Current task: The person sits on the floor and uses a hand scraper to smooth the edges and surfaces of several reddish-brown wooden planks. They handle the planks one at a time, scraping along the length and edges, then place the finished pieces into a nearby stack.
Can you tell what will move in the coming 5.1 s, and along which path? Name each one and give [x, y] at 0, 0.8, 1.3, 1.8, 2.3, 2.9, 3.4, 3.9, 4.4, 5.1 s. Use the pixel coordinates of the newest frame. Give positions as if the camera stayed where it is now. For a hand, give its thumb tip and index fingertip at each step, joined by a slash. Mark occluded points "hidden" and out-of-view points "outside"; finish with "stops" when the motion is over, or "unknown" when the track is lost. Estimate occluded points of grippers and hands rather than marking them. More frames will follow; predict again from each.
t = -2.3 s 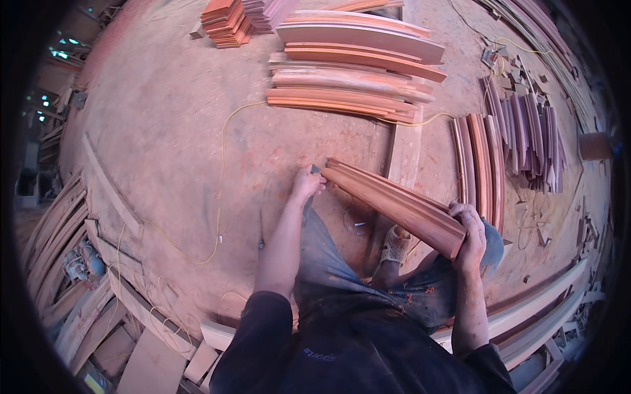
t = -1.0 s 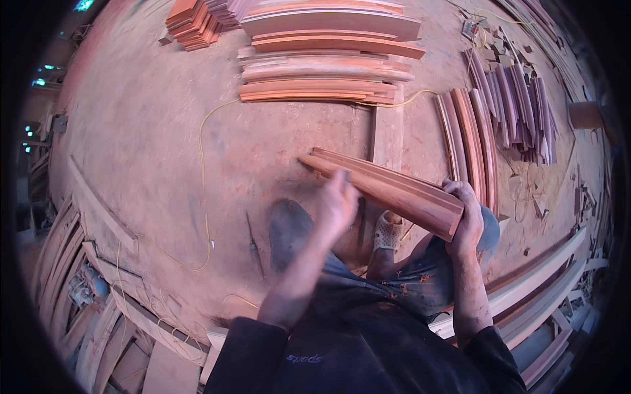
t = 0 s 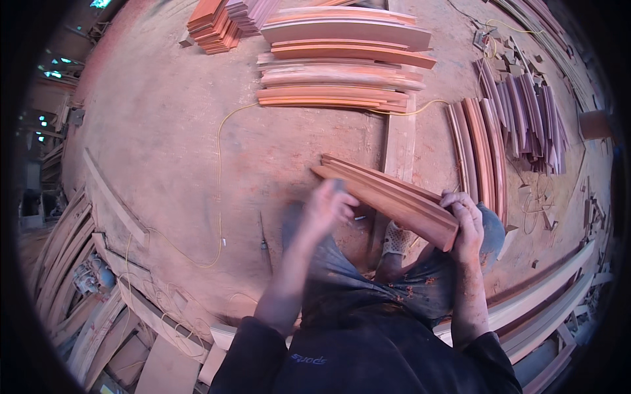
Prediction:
reddish-brown grooved wooden plank: [388, 199] [383, 205] [381, 203] [378, 203] [381, 209] [377, 206] [379, 212] [379, 209] [376, 208] [373, 207]
flat metal hand scraper: [338, 185] [319, 175] [311, 171] [310, 173] [309, 175] [312, 176] [315, 176] [313, 178] [315, 176] [324, 182]
left hand: [344, 200]/[350, 191] [401, 254]/[406, 231] [310, 177]/[310, 167] [385, 236]/[386, 220] [310, 178]/[312, 180] [372, 228]/[373, 213] [316, 182]/[319, 185] [313, 180]/[316, 180] [317, 180]/[319, 177] [325, 188]/[330, 187]
right hand: [456, 205]/[442, 206] [455, 218]/[441, 216] [448, 220]/[435, 216] [443, 223]/[431, 219] [440, 231]/[426, 220] [439, 231]/[426, 220] [435, 238]/[424, 227] [440, 236]/[428, 224] [443, 237]/[432, 227] [447, 234]/[436, 225]

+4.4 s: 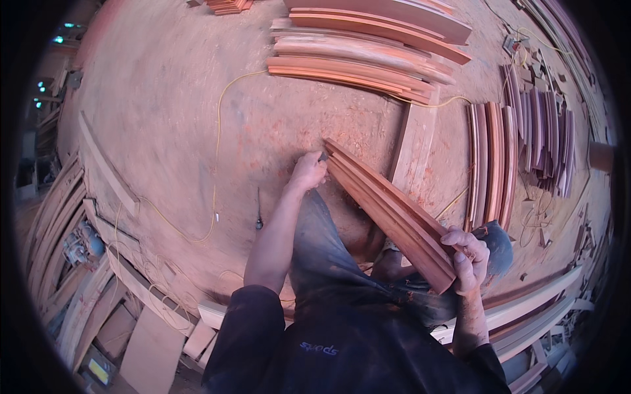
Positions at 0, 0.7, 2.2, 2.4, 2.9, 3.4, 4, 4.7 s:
reddish-brown grooved wooden plank: [392, 211] [389, 208] [388, 213] [389, 211] [393, 210] [397, 204] [398, 203] [393, 226]
flat metal hand scraper: [322, 158] [332, 165] [338, 176] [317, 162] [358, 193] [355, 178] [379, 220] [414, 288]
left hand: [324, 163]/[326, 158] [333, 173]/[338, 171] [335, 179]/[336, 182] [325, 170]/[328, 169] [352, 190]/[357, 188] [349, 186]/[353, 170] [386, 222]/[390, 206] [398, 282]/[409, 259]
right hand: [458, 255]/[447, 240] [463, 253]/[451, 238] [455, 260]/[445, 246] [457, 258]/[447, 244] [464, 253]/[452, 238] [473, 242]/[460, 230] [470, 238]/[456, 227] [439, 246]/[430, 237]

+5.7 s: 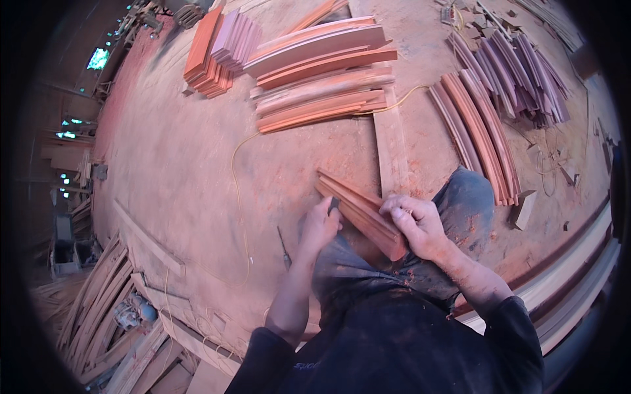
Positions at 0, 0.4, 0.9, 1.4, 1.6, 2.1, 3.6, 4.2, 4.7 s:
reddish-brown grooved wooden plank: [362, 211] [362, 211] [362, 210] [364, 210] [360, 207] [356, 207] [366, 187] [368, 187] [374, 188]
flat metal hand scraper: [332, 205] [328, 212] [352, 227] [334, 206] hidden hidden [375, 206] [362, 195] [351, 187]
left hand: [336, 212]/[339, 211] [337, 220]/[341, 215] [354, 234]/[356, 224] [338, 212]/[340, 210] [376, 255]/[381, 245] [381, 245]/[381, 232] [387, 222]/[390, 210] [376, 211]/[375, 197] [355, 196]/[353, 186]
right hand: [394, 210]/[388, 212] [395, 210]/[387, 213] [393, 215]/[385, 217] [397, 210]/[389, 213] [400, 210]/[391, 213] [409, 206]/[398, 209] [440, 170]/[418, 179] [441, 170]/[420, 178] [434, 170]/[413, 181]

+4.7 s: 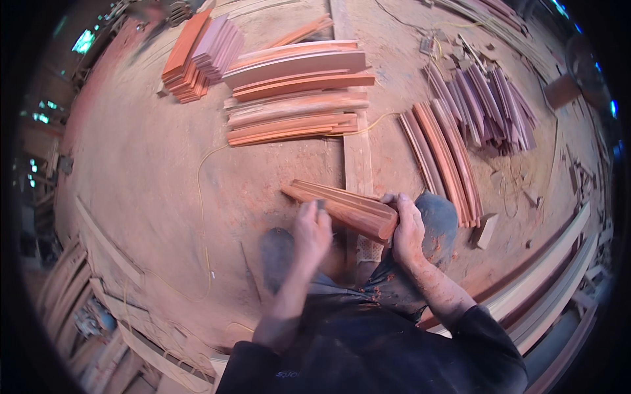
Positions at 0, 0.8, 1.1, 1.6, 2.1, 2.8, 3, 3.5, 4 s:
flat metal hand scraper: [320, 207] [333, 216] [299, 245] [276, 193] [286, 187] [297, 201] [347, 234] [390, 263] [396, 237]
left hand: [324, 216]/[322, 206] [335, 219]/[339, 217] [296, 215]/[302, 212] [278, 201]/[281, 194] [287, 197]/[292, 190] [301, 211]/[307, 199] [342, 248]/[346, 220] [367, 265]/[377, 235] [368, 248]/[377, 216]
right hand: [404, 194]/[382, 203] [393, 197]/[375, 204] [392, 198]/[374, 207] [402, 194]/[382, 204] [404, 193]/[385, 204] [389, 201]/[373, 210] [388, 202]/[373, 212] [389, 199]/[373, 207] [403, 193]/[386, 201]

